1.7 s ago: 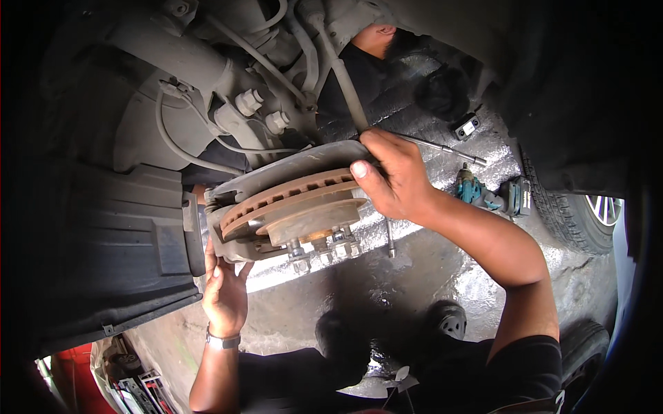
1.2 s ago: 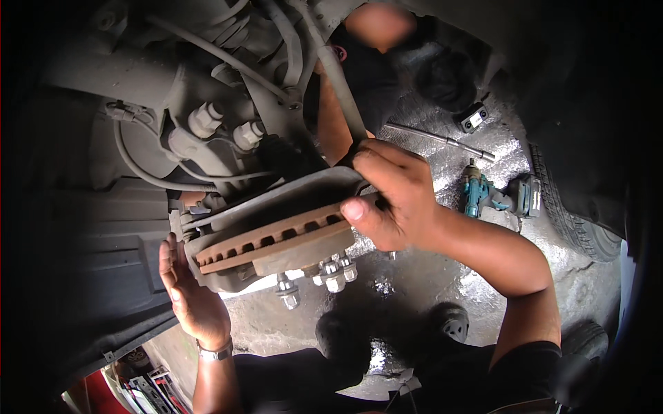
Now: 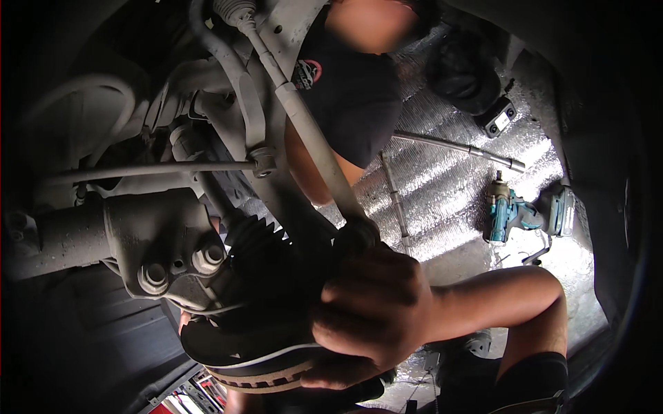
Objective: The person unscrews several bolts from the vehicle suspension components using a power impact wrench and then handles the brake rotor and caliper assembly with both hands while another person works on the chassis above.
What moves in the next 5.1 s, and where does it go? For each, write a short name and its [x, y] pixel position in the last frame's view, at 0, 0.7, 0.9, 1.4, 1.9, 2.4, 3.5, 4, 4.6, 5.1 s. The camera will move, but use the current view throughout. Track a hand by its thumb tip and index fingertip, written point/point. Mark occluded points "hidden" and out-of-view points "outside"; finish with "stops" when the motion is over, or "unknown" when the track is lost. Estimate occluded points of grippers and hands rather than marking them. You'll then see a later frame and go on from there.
brake rotor and caliper assembly: [264, 362] [283, 349] [271, 366] [279, 342] [358, 282] [346, 310] [340, 307] [327, 288] [272, 340] [280, 355]
left hand: [416, 2]/[405, 10] [322, 106]/[294, 88] [215, 287]/[198, 257] [199, 321]/[197, 275] [245, 187]/[246, 164] [258, 112]/[251, 105] [266, 116]/[256, 108] [247, 229]/[247, 214] [227, 366]/[180, 304] [265, 354]/[205, 312]
right hand: [304, 376]/[332, 326] [307, 371]/[336, 327] [314, 374]/[350, 327] [364, 377]/[377, 277] [463, 303]/[434, 204] [432, 336]/[432, 246] [423, 342]/[421, 254] [353, 339]/[379, 260] [337, 330]/[367, 290] [340, 368]/[360, 303]

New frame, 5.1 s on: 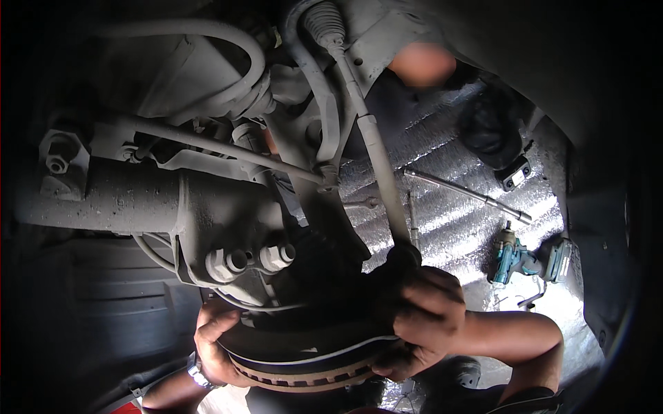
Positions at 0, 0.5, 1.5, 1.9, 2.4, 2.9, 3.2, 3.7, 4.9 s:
left hand: [277, 365]/[227, 316] [275, 355]/[229, 319] [261, 338]/[223, 319] [275, 358]/[224, 318] [278, 362]/[228, 315] [276, 359]/[227, 316] [280, 360]/[229, 316] [283, 362]/[230, 316] [287, 359]/[232, 313]

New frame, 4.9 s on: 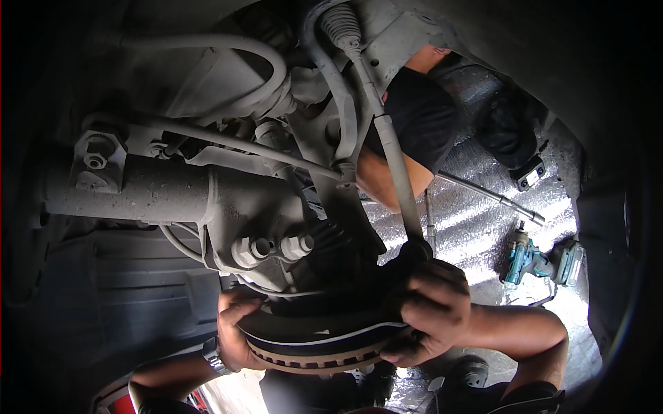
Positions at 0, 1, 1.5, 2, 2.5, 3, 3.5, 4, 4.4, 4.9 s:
brake rotor and caliper assembly: [316, 347] [319, 332] [323, 309] [354, 286] [367, 298] [367, 311] [349, 320] [350, 320] [350, 319] [356, 315]
left hand: [301, 347]/[251, 301] [301, 351]/[257, 282] [306, 333]/[260, 278] [231, 227]/[261, 216] [325, 141]/[326, 131] [329, 132]/[324, 124] unknown
right hand: [378, 355]/[398, 305] [393, 330]/[417, 287] [428, 289]/[439, 260] [444, 296]/[456, 248] [457, 313]/[455, 255] [455, 328]/[455, 265] [435, 334]/[441, 264] [438, 335]/[441, 266] [436, 335]/[444, 267] [441, 329]/[447, 264]

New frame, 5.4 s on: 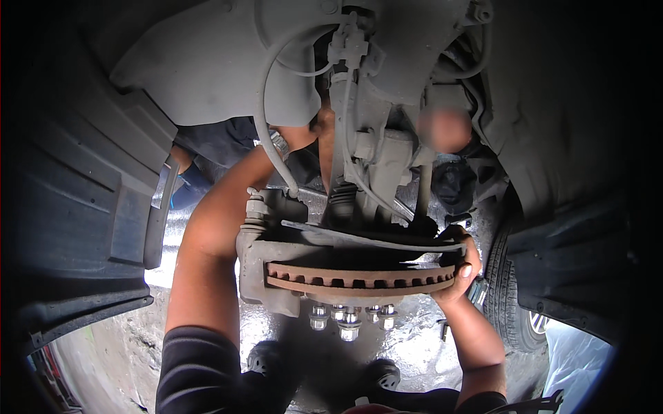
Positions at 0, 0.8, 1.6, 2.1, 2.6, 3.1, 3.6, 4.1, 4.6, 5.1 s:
brake rotor and caliper assembly: [352, 275] [348, 261] [365, 262] [357, 258] [369, 217] [355, 227] [354, 257] [372, 226] [364, 216] [352, 246]
left hand: [315, 118]/[304, 98] [235, 180]/[228, 191] [320, 221]/[321, 190] [327, 223]/[322, 190] outside outside [292, 202]/[295, 170] [325, 209]/[319, 188] [322, 202]/[315, 183] [306, 209]/[296, 189]
right hand: [466, 267]/[441, 241] [457, 258]/[440, 230] [461, 218]/[438, 227] [446, 215]/[435, 228] [462, 209]/[444, 226] [451, 210]/[435, 227] [450, 216]/[440, 229] [464, 203]/[454, 193] [460, 187]/[439, 185] [457, 207]/[446, 226]

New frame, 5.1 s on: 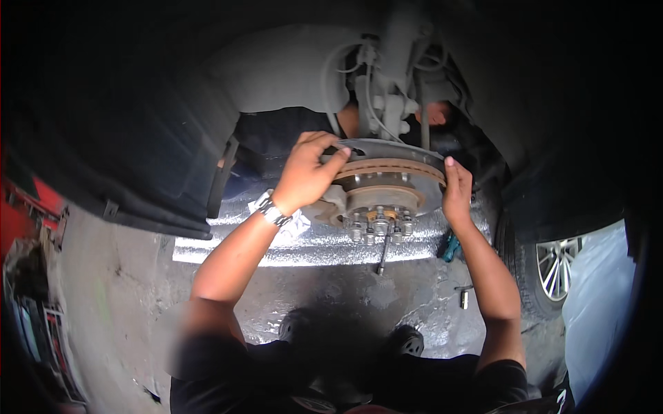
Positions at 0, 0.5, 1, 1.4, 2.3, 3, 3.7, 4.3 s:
brake rotor and caliper assembly: [378, 184] [386, 183] [393, 191] [383, 197] [382, 195] stops
left hand: [348, 151]/[340, 143] [345, 170]/[342, 139] [345, 167]/[318, 149] [327, 172]/[301, 157] [327, 171]/[306, 162] [329, 172]/[306, 161] [320, 173]/[300, 162] [315, 175]/[298, 165]
right hand: [448, 156]/[445, 176] [439, 166]/[438, 181] [428, 192]/[432, 177] [422, 197]/[427, 184] stops

